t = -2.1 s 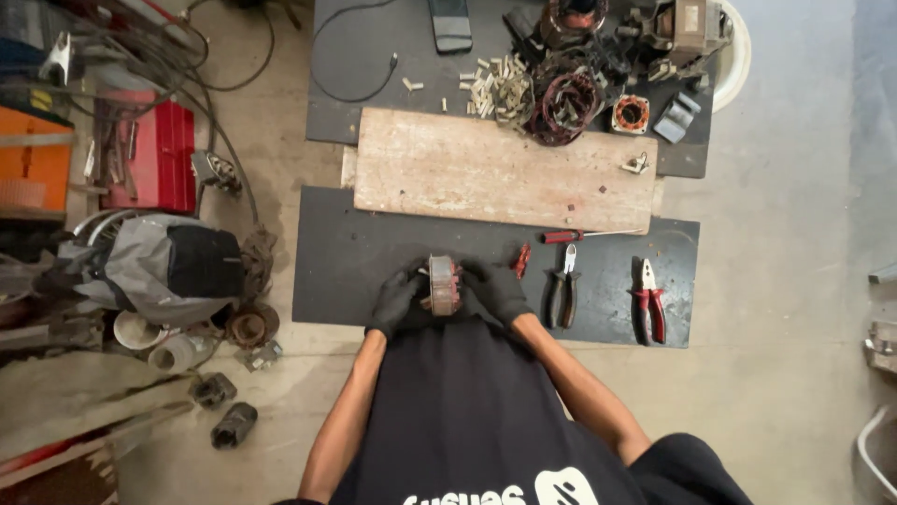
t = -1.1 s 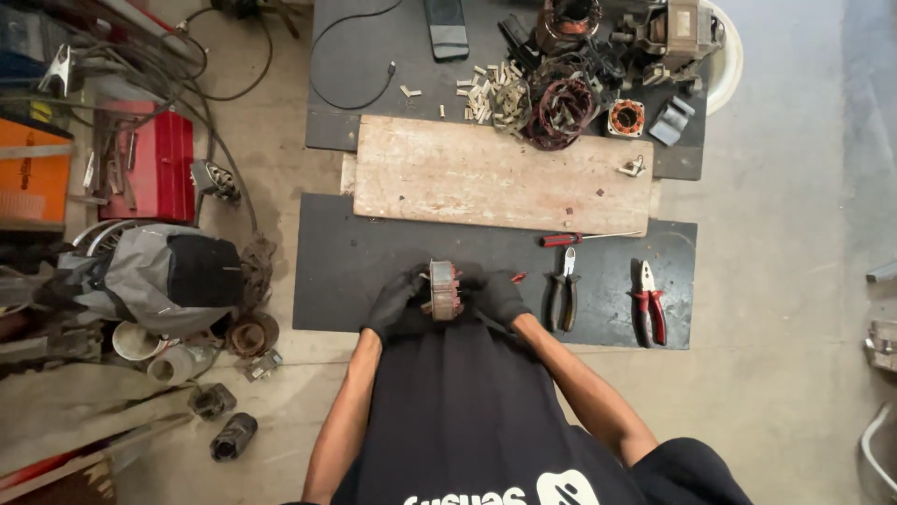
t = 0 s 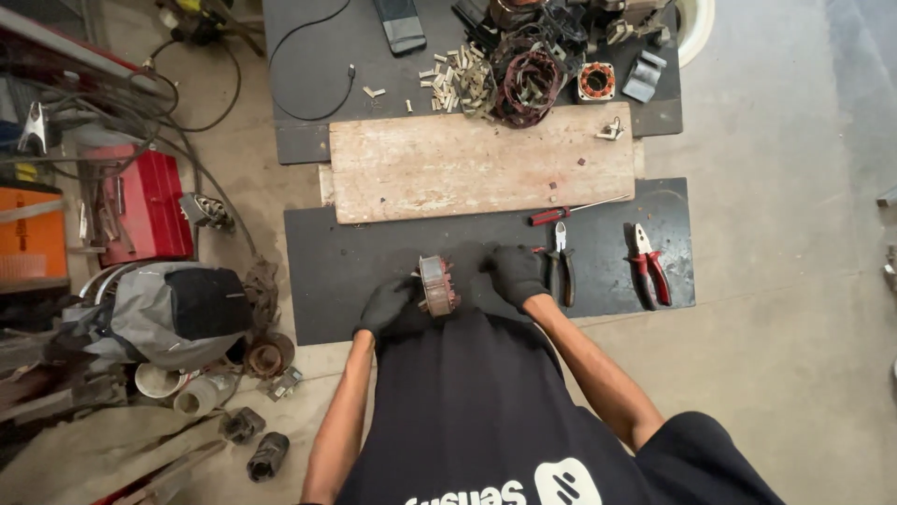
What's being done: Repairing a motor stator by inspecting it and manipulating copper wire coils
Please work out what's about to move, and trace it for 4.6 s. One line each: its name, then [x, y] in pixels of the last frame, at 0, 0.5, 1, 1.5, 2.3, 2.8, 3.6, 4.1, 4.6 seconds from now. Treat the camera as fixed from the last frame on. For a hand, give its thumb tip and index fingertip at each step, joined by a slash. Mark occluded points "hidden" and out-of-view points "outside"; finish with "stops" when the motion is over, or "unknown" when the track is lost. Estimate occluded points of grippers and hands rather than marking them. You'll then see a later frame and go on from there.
small wound bundle of copper wire: [537, 250] [519, 244] [503, 246] [519, 252] [509, 248] [519, 259] [518, 248] stops
left hand: [420, 284]/[422, 275] [406, 275]/[409, 264] [420, 270]/[416, 261] [420, 289]/[424, 286] [421, 268]/[415, 261] [427, 285]/[427, 276] [406, 271]/[407, 276] [405, 272]/[402, 266] [409, 274]/[414, 268]
right hand: [488, 267]/[488, 260] [460, 266]/[454, 262] [450, 280]/[449, 271] [451, 266]/[455, 256] [448, 278]/[448, 274] [450, 271]/[446, 254] [459, 276]/[459, 268] [447, 281]/[448, 271] [454, 268]/[447, 256]

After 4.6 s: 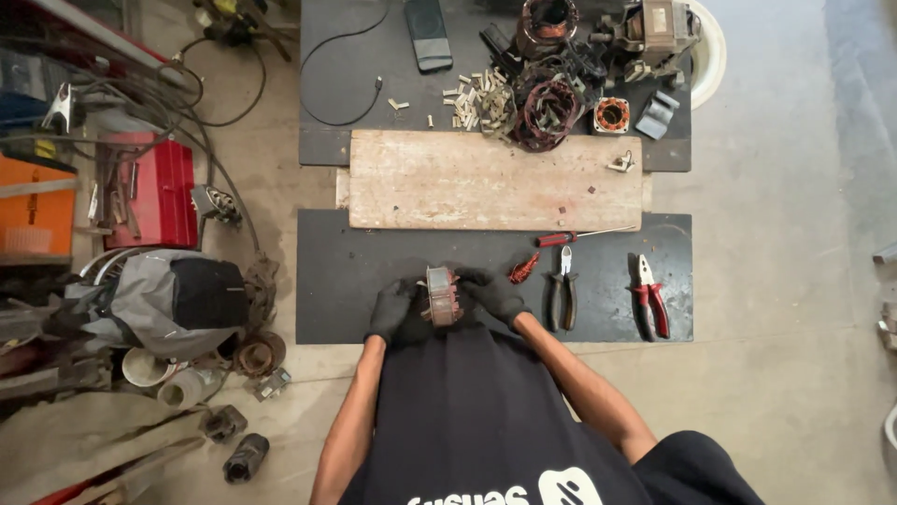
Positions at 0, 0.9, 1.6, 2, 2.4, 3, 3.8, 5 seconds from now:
left hand: [416, 285]/[421, 280] [424, 290]/[423, 288] [418, 278]/[416, 285] [442, 305]/[440, 301] [424, 289]/[424, 286] [416, 284]/[415, 280] stops
right hand: [461, 284]/[455, 272] [461, 283]/[460, 275] [458, 276]/[449, 266] [455, 280]/[450, 263] [466, 287]/[465, 278] [460, 290]/[456, 285] [463, 298]/[466, 291] [454, 298]/[450, 284]

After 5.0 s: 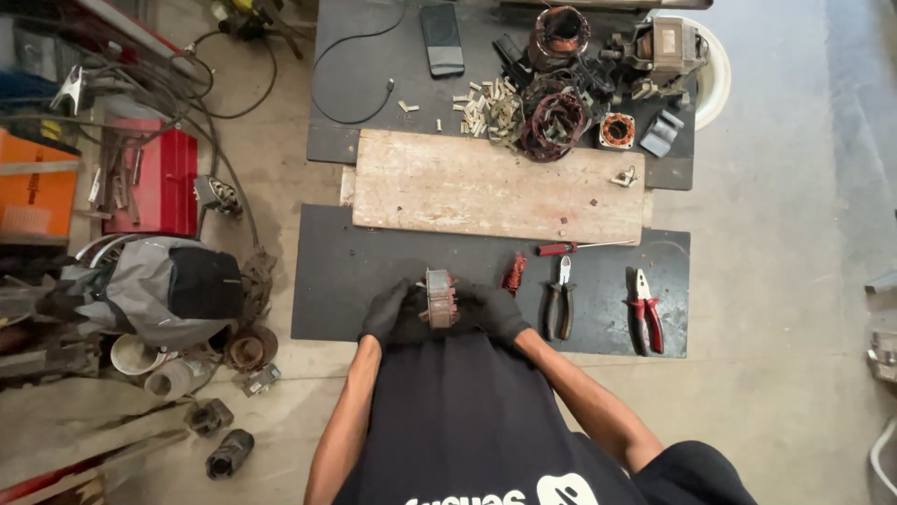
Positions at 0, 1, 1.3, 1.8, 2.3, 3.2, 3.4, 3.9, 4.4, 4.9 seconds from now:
left hand: [419, 277]/[415, 287] [415, 277]/[416, 289] [426, 280]/[426, 290] [413, 284]/[411, 277] [408, 290]/[413, 280] [428, 302]/[431, 291] [428, 300]/[430, 291] [416, 277]/[413, 281] [406, 287]/[403, 284] [426, 292]/[425, 286]
right hand: [453, 299]/[450, 286] [450, 291]/[449, 288] [452, 293]/[451, 285] [450, 295]/[455, 298] [453, 290]/[461, 290] [473, 282]/[470, 278] [466, 280]/[461, 267] [454, 288]/[447, 284] [462, 287]/[465, 280] [456, 285]/[450, 274]

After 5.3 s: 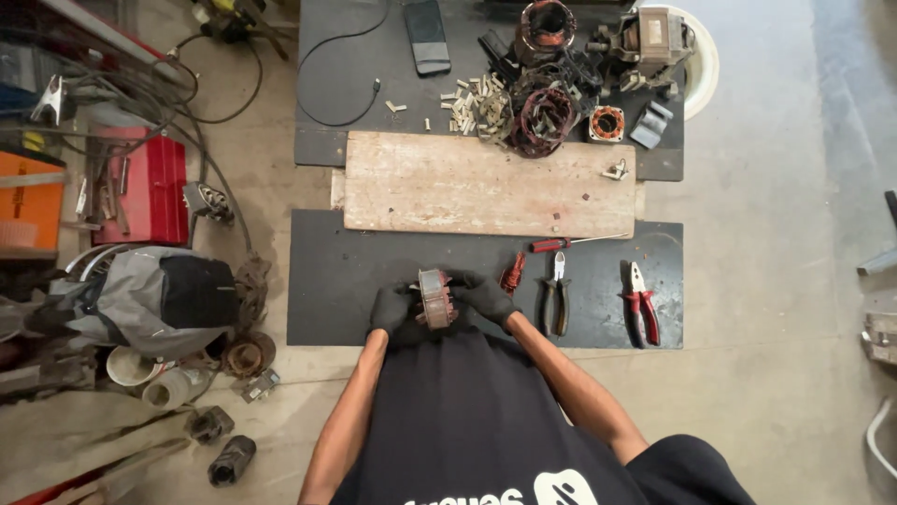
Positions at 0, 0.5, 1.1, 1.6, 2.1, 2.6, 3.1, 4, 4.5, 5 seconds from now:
left hand: [419, 292]/[420, 290] [425, 287]/[425, 283] [417, 274]/[413, 281] [430, 280]/[431, 275] [410, 279]/[409, 273] [424, 270]/[421, 268] [421, 280]/[424, 273] [415, 277]/[414, 285] [422, 287]/[426, 280] [423, 308]/[422, 291]
right hand: [449, 288]/[444, 273] [452, 276]/[447, 271] [456, 285]/[457, 282] [447, 288]/[448, 283] [460, 278]/[464, 275] [457, 280]/[461, 280] [455, 281]/[458, 280] [452, 279]/[455, 276] [449, 276]/[455, 274] [448, 283]/[448, 268]

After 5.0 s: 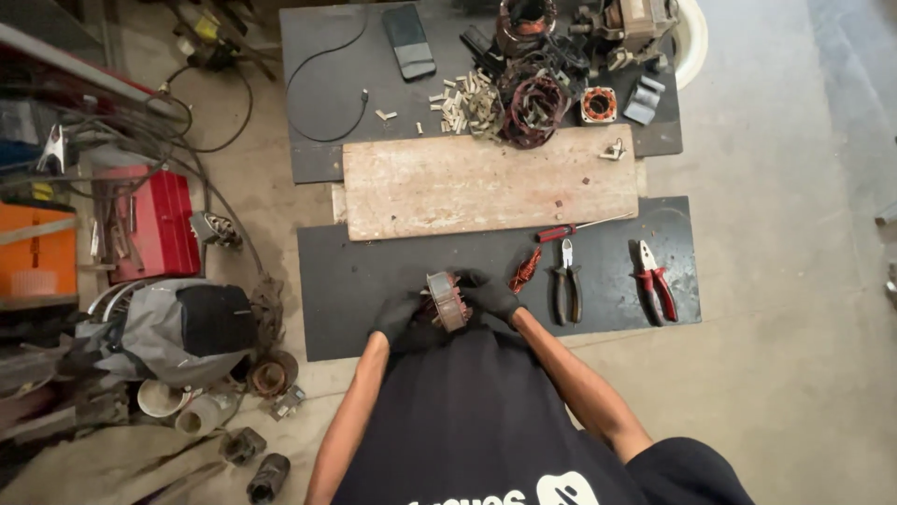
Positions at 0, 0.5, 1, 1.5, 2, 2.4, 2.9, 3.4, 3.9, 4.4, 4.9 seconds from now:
left hand: [431, 312]/[428, 295] [441, 306]/[441, 299] [430, 305]/[429, 299] [435, 310]/[438, 300] [423, 294]/[420, 294] [433, 306]/[433, 298] [435, 313]/[435, 298] [412, 300]/[410, 291] [424, 289]/[421, 281] [434, 294]/[430, 291] [421, 289]/[418, 284]
right hand: [452, 284]/[450, 269] [457, 274]/[453, 265] [458, 277]/[452, 272] [454, 277]/[448, 266] [455, 279]/[457, 272] [458, 297]/[456, 290] [461, 277]/[456, 270] [459, 286]/[452, 283] [456, 292]/[459, 290] [459, 287]/[455, 282] [457, 284]/[453, 280]

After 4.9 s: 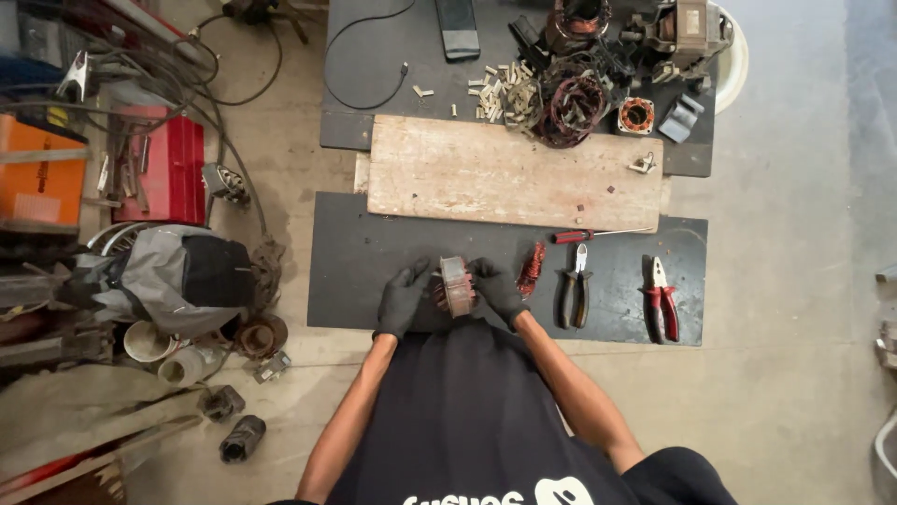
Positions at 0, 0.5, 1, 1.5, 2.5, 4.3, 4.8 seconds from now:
gray motor stator with copper windings: [457, 285] [454, 284] [458, 283] [461, 282] [462, 279] [498, 286] [488, 295]
small wound bundle of copper wire: [531, 269] [533, 266] [533, 267] [533, 268] [684, 303] hidden hidden
left hand: [436, 268]/[432, 262] [440, 268]/[438, 263] [441, 269]/[434, 262] [434, 274]/[434, 268] [422, 269]/[424, 268] [499, 263]/[494, 258] [468, 316]/[450, 295]
right hand: [470, 269]/[467, 265] [469, 277]/[463, 275] [470, 285]/[472, 278] [530, 257]/[544, 263] [660, 295]/[688, 289] unknown

